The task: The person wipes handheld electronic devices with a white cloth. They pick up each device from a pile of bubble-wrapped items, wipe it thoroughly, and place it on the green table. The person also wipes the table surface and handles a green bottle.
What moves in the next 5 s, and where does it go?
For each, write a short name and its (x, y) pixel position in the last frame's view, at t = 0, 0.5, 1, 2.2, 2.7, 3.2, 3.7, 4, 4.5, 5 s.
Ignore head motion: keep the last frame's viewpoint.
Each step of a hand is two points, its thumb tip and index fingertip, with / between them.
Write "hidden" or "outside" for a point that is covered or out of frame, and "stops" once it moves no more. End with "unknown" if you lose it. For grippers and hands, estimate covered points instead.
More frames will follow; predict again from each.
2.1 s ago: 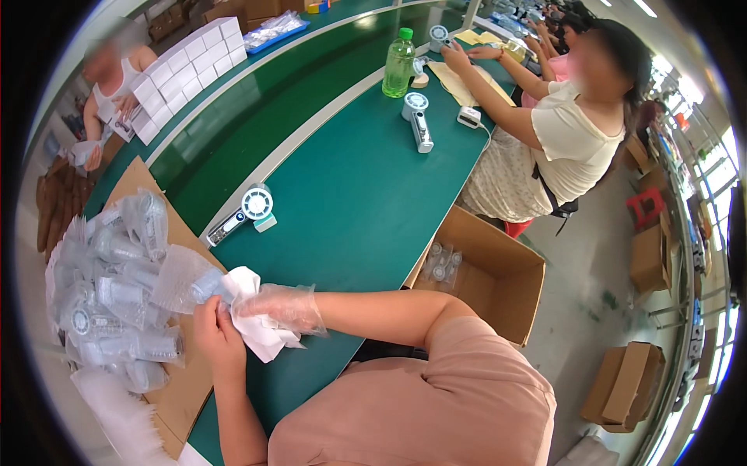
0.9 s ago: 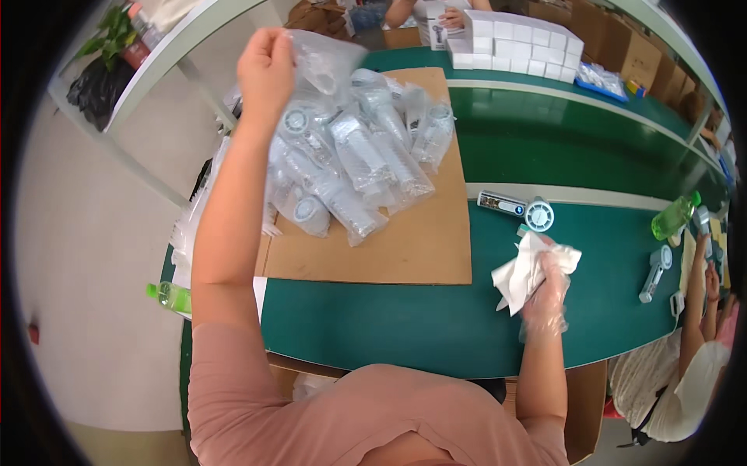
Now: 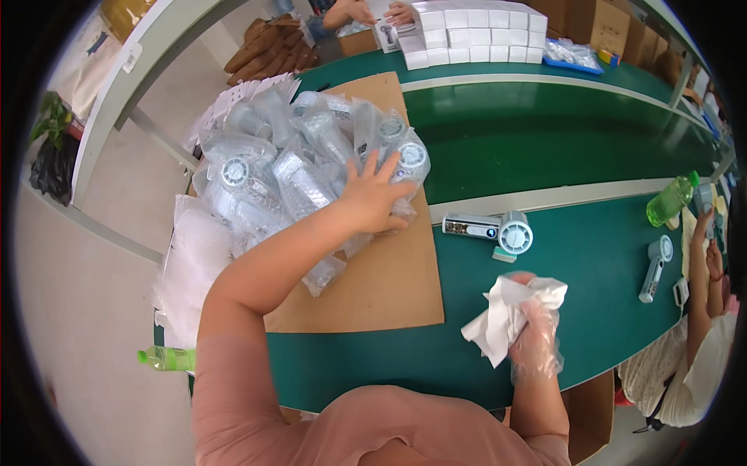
white cloth: (504, 315) (520, 313) (518, 316) (512, 315) (509, 317) (510, 313) (514, 320) (518, 308) (671, 287) (654, 259)
bubble-wrapped handheld fan: (404, 175) (371, 95) (382, 128) stops
bubble-wrapped handheld fan: (386, 133) (330, 99) (340, 91) (340, 91) (340, 91) (340, 91) (340, 91) hidden hidden hidden
bubble-wrapped handheld fan: (303, 189) (303, 189) (303, 189) (336, 132) (342, 153) stops
bubble-wrapped handheld fan: (365, 197) (365, 197) (365, 197) (365, 197) (357, 196) (357, 91) (358, 104) stops
left hand: (402, 218)/(409, 188) (383, 122)/(381, 104) (355, 196)/(377, 175) (372, 147)/(379, 139) (370, 224)/(389, 217) (355, 129)/(371, 120) (327, 268)/(333, 235) (329, 272)/(327, 244) (336, 262)/(330, 236) (331, 276)/(324, 257)
right hand: (525, 297)/(513, 279) (539, 290)/(520, 287) (535, 291)/(518, 289) (537, 296)/(514, 287) (529, 297)/(513, 289) (533, 290)/(513, 286) (526, 298)/(516, 289) (560, 280)/(519, 269) (693, 299)/(683, 273) (653, 270)/(659, 269)

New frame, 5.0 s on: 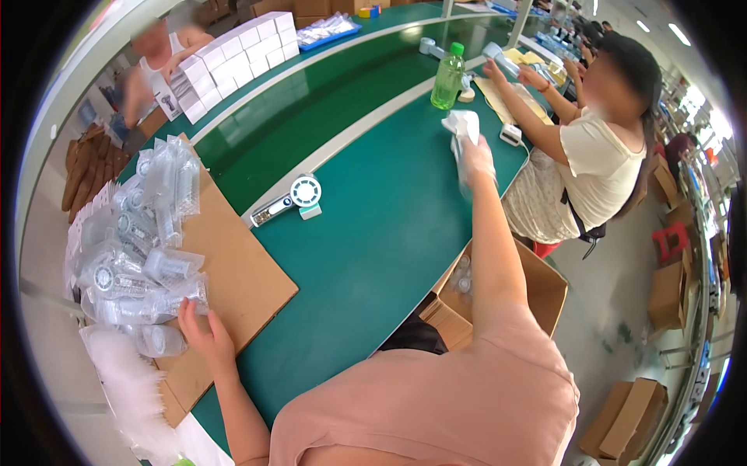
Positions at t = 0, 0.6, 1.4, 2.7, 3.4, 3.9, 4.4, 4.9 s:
white cloth: (462, 130) (305, 255) (256, 301) (269, 272) (280, 302) (288, 300) (288, 297) (288, 275)
light blue handheld fan: (459, 146) (253, 279) hidden (277, 212) (256, 251) (266, 249) (269, 244) (318, 229)
left hand: (207, 313)/(193, 300) (266, 290)/(260, 274) (269, 323)/(253, 316) (299, 300)/(294, 288) (143, 391)/(142, 395) (139, 367)/(135, 381) (128, 384)/(131, 381) (263, 301)/(254, 297)
right hand: (466, 138)/(475, 134) (312, 249)/(296, 239) (250, 285)/(236, 261) (266, 267)/(265, 254) (267, 294)/(267, 277) (276, 289)/(272, 270) (276, 286)/(273, 270) (289, 274)/(286, 243)

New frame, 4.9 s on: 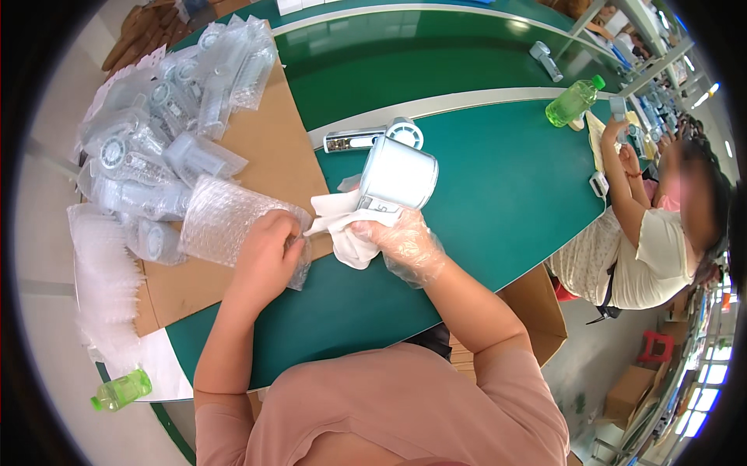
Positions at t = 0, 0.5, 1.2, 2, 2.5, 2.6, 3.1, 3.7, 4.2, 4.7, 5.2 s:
white cloth: (344, 227) (344, 223) (345, 276) (366, 250) (340, 271) (342, 271) (342, 282) (345, 279) (328, 254) (333, 257) (326, 265)
light blue handheld fan: (392, 186) (348, 180) (320, 241) (335, 206) (315, 232) (312, 234) (308, 251) (307, 222) (306, 196) (318, 195) (290, 261)
bubble wrap bag: (239, 227) (227, 225) (224, 204) (231, 219) (229, 224) (227, 224) (234, 221) (238, 204) (264, 129) (302, 155) (280, 217)
left hand: (298, 243)/(290, 235) (280, 228)/(276, 229) (294, 212)/(289, 215) (286, 227)/(275, 226) (257, 208)/(265, 216) (258, 209)/(264, 217) (277, 228)/(279, 231) (311, 246)/(314, 242) (287, 207)/(283, 183) (285, 205)/(275, 187) (252, 233)/(259, 229)
right hand: (348, 228)/(354, 189) (351, 222)/(354, 183) (330, 255)/(330, 250) (352, 219)/(351, 213) (328, 253)/(327, 237) (329, 258)/(326, 241) (332, 276)/(322, 249) (325, 264)/(326, 248) (322, 230)/(321, 207) (323, 237)/(320, 218) (319, 272)/(321, 263)

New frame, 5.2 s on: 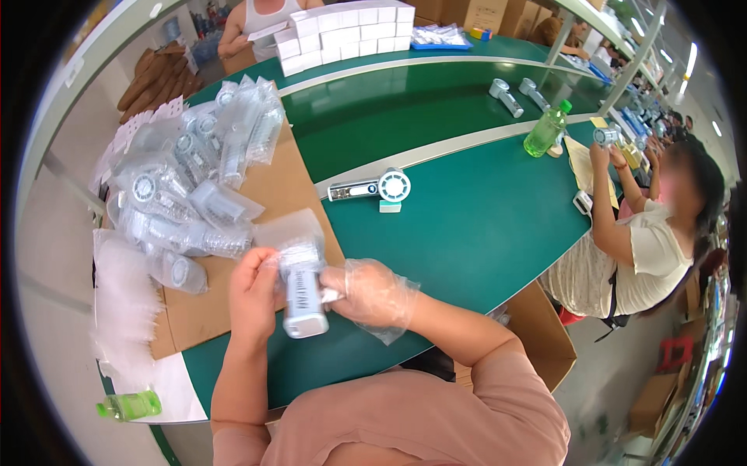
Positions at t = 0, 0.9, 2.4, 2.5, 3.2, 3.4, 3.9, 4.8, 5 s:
white cloth: (333, 291) (391, 257) (361, 302) (361, 302) (350, 260) (358, 272) (363, 251) (350, 280) (353, 271)
light blue handheld fan: (302, 289) (282, 194) (260, 188) stops
bubble wrap bag: (294, 250) (276, 191) (257, 193) stops
green plastic bottle: (131, 405) (131, 405) (131, 405) (131, 405) (131, 405) (131, 405) (131, 405) (123, 398) (186, 338)
left hand: (271, 263)/(277, 260) (234, 148)/(239, 149) (344, 298)/(336, 265) (341, 298)/(334, 266) (353, 314)/(349, 311) (345, 276)/(343, 266) (380, 321)/(381, 314) (133, 389)/(119, 401) (195, 355)/(177, 320)
right hand: (327, 297)/(329, 290) (398, 237)/(394, 205) (365, 243)/(344, 251) (360, 250)/(345, 254) (368, 240)/(354, 236) (359, 256)/(348, 250) (387, 220)/(365, 222) (360, 250)/(348, 252) (358, 244)/(347, 242)

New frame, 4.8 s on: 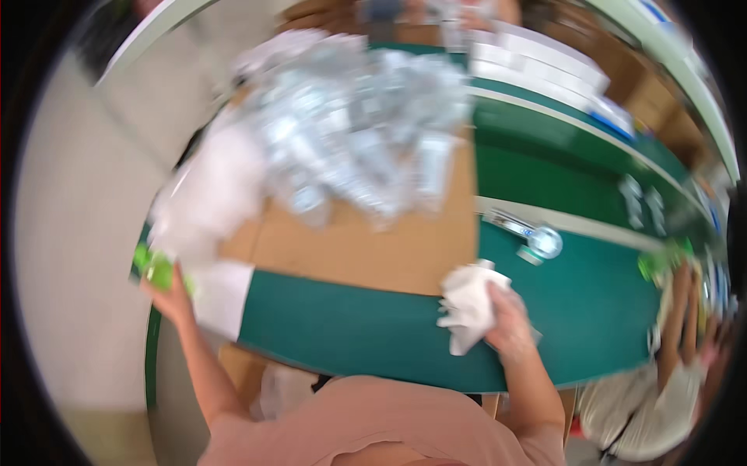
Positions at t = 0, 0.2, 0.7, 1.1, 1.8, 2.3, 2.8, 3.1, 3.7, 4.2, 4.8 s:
white cloth: (469, 303) (479, 298) (492, 273) (493, 268) (478, 294) (552, 292) (610, 234) (610, 234) (598, 227) (590, 226) (521, 273)
green plastic bottle: (158, 268) (282, 264) (432, 325) (429, 317) hidden hidden hidden hidden (159, 294) stops
light blue handheld fan: (631, 200) (631, 200) (631, 200) (631, 200) (631, 200) (631, 200) (631, 200) (635, 204) (626, 206) (639, 176) (424, 249)
left hand: (174, 264)/(149, 265) (287, 290)/(282, 240) (453, 292)/(463, 320) (445, 288)/(457, 312) (266, 177)/(262, 166) (166, 232)/(155, 229) (397, 255)/(395, 218) (430, 256)/(429, 229) (437, 255)/(437, 236) (453, 266)/(455, 247) (427, 281)/(422, 265)
right hand: (497, 285)/(481, 278) (500, 280)/(487, 270) (504, 270)/(488, 266) (503, 266)/(488, 260) (505, 270)/(492, 269) (571, 274)/(563, 267) (624, 227)/(630, 223) (621, 225)/(621, 229) (610, 221)/(615, 226) (625, 227)/(616, 206) (570, 274)/(553, 249)

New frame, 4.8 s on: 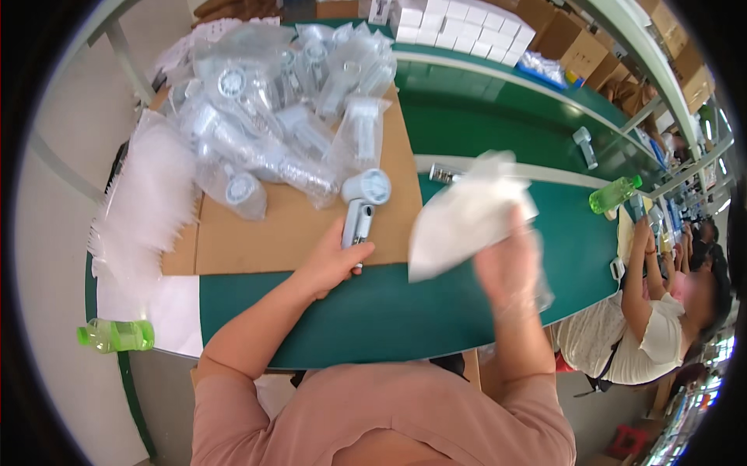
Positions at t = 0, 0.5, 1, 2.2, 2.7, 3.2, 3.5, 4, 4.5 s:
white cloth: (467, 216) (380, 217) (401, 196) (397, 208) (418, 237) stops
light blue handheld fan: (362, 212) (365, 247) (385, 233) (413, 171) (427, 191) stops
bubble wrap bag: hidden hidden hidden hidden hidden hidden (157, 173) (157, 173) (192, 181)
left hand: (372, 246)/(363, 232) (371, 264)/(364, 239) (378, 264)/(369, 231) (372, 261)/(383, 248) (176, 207)/(166, 211) (178, 206)/(181, 217) (183, 205)/(177, 212) (186, 205)/(172, 207) (232, 208)/(226, 209)
right hand: (519, 205)/(495, 186) (400, 221)/(396, 189) (421, 183)/(401, 178) (388, 223)/(389, 197) (414, 253)/(416, 217) (421, 248)/(426, 218) stops

